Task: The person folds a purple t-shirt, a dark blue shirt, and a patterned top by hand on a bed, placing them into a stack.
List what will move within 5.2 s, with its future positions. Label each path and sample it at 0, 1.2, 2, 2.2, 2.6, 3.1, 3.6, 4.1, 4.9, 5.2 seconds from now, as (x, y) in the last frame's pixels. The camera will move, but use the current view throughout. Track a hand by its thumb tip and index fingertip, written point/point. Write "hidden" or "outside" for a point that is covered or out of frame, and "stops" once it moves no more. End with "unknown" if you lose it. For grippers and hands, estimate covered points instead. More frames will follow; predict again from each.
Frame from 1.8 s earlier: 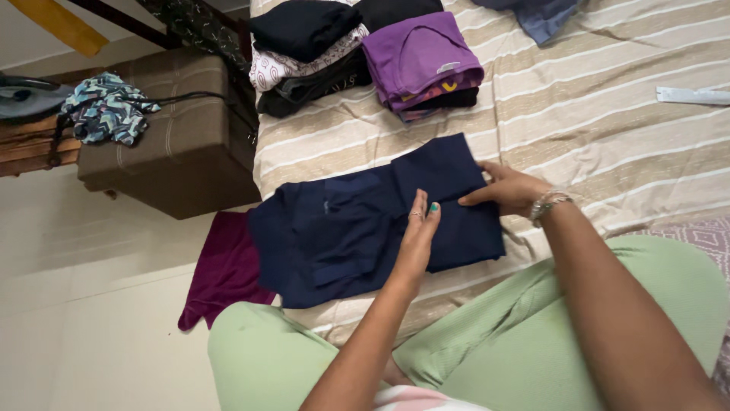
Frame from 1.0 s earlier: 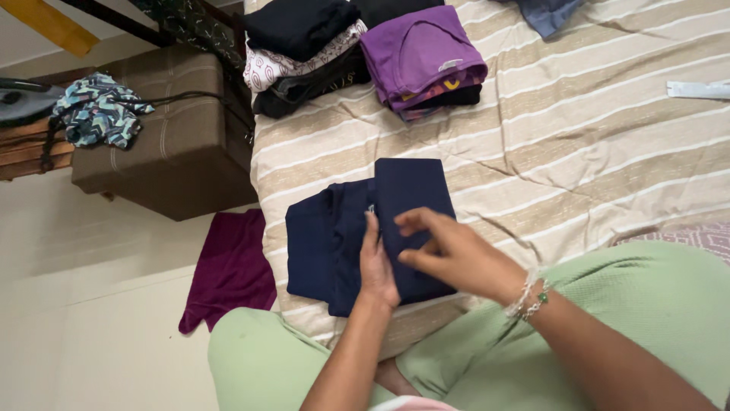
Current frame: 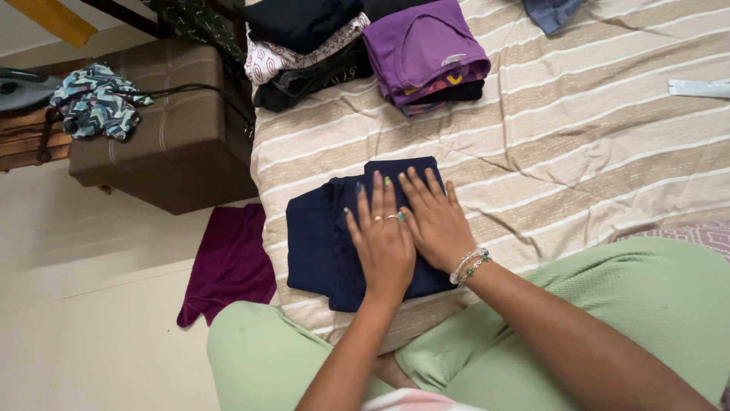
dark blue shirt: (365, 234) (374, 235) (375, 239) (374, 237) (409, 236) (377, 234) (373, 236) (373, 240) (354, 253) (340, 255)
left hand: (404, 215)/(387, 182) (431, 235)/(393, 202) (433, 229)/(390, 202) (426, 225)/(383, 204) (446, 220)/(417, 207) (350, 235)/(381, 223) (335, 229)/(357, 220) (364, 236)/(347, 208) (330, 238)/(341, 222) (313, 267)/(333, 238)
right hand: (403, 212)/(403, 175) (424, 191)/(459, 172) (435, 195)/(462, 205) (431, 202)/(438, 212) (454, 207)/(478, 206) (388, 234)/(383, 225) (351, 236)/(354, 195) (367, 221)/(375, 186) (339, 248)/(369, 210) (302, 302)/(297, 241)

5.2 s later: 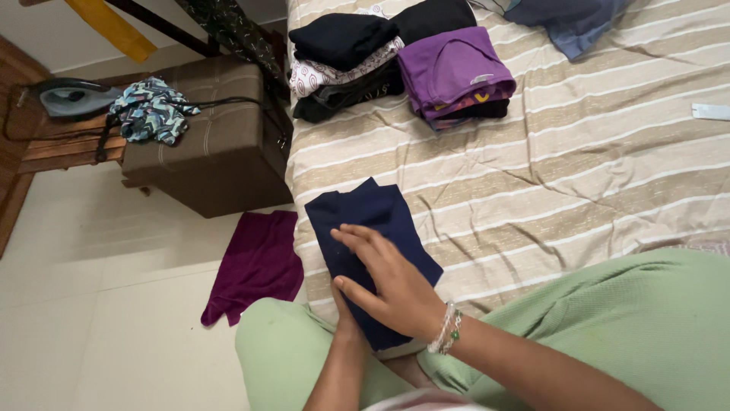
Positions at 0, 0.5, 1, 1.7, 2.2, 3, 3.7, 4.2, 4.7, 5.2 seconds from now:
dark blue shirt: (371, 251) (351, 247) (369, 223) (370, 168) (361, 166) (391, 237) stops
left hand: (342, 264)/(359, 240) (326, 251)/(349, 227) (305, 237)/(331, 216) (321, 187)/(327, 183) (321, 194)/(329, 193) (305, 201)/(320, 201) (318, 177)/(296, 158) (352, 209)/(331, 202) (347, 213)/(327, 202) (262, 250)/(267, 234)
right hand: (340, 286)/(337, 232) (389, 227)/(424, 203) (407, 222)/(416, 212) (409, 169)/(424, 146) (397, 198)/(423, 159) (394, 197)/(428, 155) (345, 165)/(348, 135) (376, 193)/(376, 180) (373, 199)/(373, 181) (299, 244)/(289, 206)

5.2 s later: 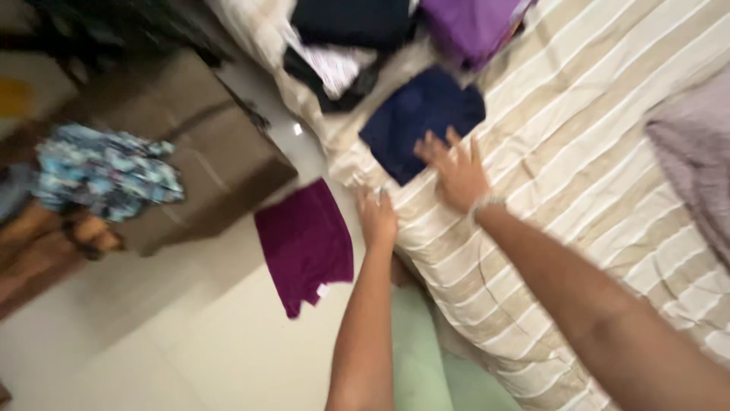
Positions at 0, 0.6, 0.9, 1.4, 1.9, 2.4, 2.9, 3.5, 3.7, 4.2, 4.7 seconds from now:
zigzag patterned top: (105, 171) (105, 171) (105, 171) (105, 171) (105, 171) (137, 97) (42, 95) hidden hidden hidden hidden
left hand: (390, 195)/(383, 178) (285, 353)/(260, 334) (212, 355)/(198, 337) (143, 294)/(128, 275) (183, 201)/(169, 190) (183, 207)/(172, 194) (185, 188)/(173, 173) (173, 220)/(166, 178) (177, 234)/(160, 175) (193, 213)/(199, 192) (351, 341)/(367, 328)
right hand: (444, 177)/(421, 143) (397, 333)/(405, 276) (340, 318)/(340, 264) (255, 261)/(259, 222) (238, 177)/(242, 161) (245, 171)/(252, 169) (263, 167)/(261, 172) (154, 160)/(142, 154) (60, 159)/(43, 168) outside outside

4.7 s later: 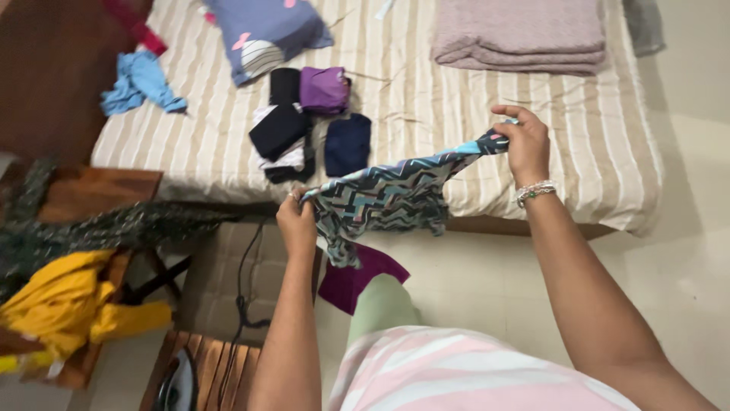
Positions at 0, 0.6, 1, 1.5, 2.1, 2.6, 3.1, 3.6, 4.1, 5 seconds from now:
zigzag patterned top: (388, 200) (456, 121) (474, 65) (483, 30) (437, 109) (435, 96) (432, 94) (437, 110) (434, 98) (435, 109)
left hand: (309, 199)/(309, 191) (393, 116)/(394, 112) (412, 53)/(420, 49) (422, 76)/(428, 69) (413, 140)/(413, 146) (399, 107)/(385, 105) (380, 90)/(370, 89) (387, 105)/(379, 97) (389, 112)/(373, 102) (417, 155)/(415, 160)
right hand: (499, 126)/(493, 111) (580, 91)/(567, 99) (576, 46)/(570, 43) (568, 44)/(562, 44) (506, 132)/(515, 130) (432, 98)/(432, 81) (455, 85)/(458, 76) (462, 96)/(470, 91) (465, 86)/(474, 71) (501, 145)/(510, 146)

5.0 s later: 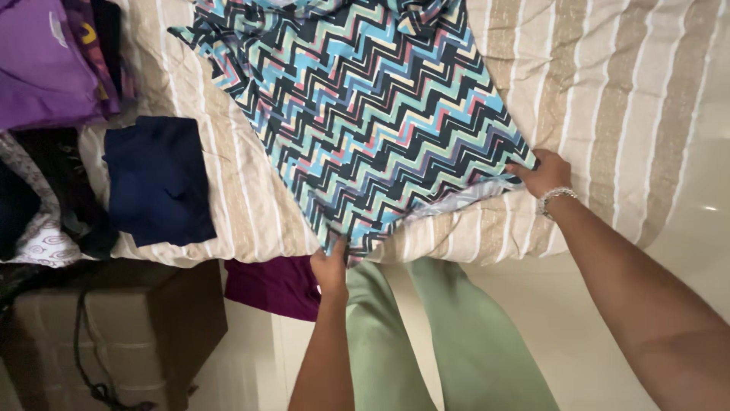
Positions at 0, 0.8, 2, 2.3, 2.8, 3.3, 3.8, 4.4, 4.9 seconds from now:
zigzag patterned top: (371, 114) (378, 131) (327, 117) (307, 122) (312, 122) (339, 117) (422, 97) (475, 79) (483, 90)
left hand: (342, 239)/(341, 240) (336, 244)/(330, 248) (173, 135)/(157, 144) (159, 158)/(161, 167) (150, 135)/(170, 133) (162, 116)/(162, 120) (229, 57)/(235, 65) (362, 6)/(352, 4) (445, 47)/(424, 10)
right hand: (508, 171)/(526, 166) (455, 199)/(462, 165) (332, 217)/(329, 200) (321, 230)/(322, 215) (335, 229)/(338, 229) (367, 224)/(367, 229) (474, 199)/(478, 191) (541, 168)/(552, 163) (550, 112)/(556, 100)

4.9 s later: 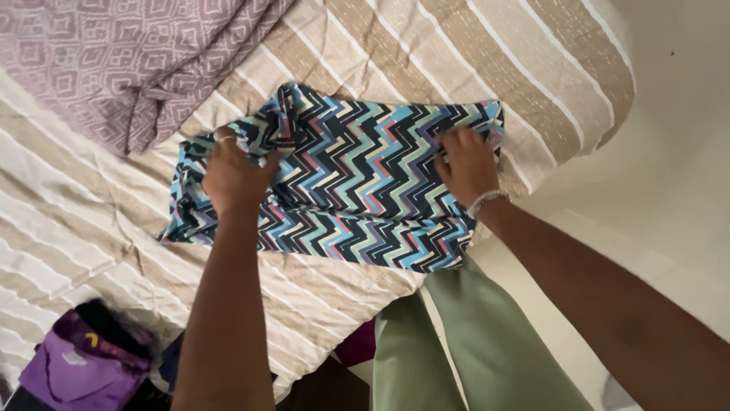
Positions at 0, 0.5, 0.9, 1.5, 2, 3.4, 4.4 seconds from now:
zigzag patterned top: (342, 180) (329, 187) (328, 181) (316, 194) (303, 187) (312, 198) (307, 215)
left hand: (278, 157)/(230, 137) (198, 118)/(194, 118) (173, 95)/(173, 81) (132, 145)/(144, 141) (157, 241)/(156, 244) (237, 181)/(218, 167) (435, 242)/(409, 211)
right hand: (438, 159)/(437, 143) (431, 127)/(438, 114) (438, 125)/(447, 119) (442, 182)/(445, 176) (433, 205)/(426, 200) (400, 236)/(388, 185) (452, 186)/(463, 159)

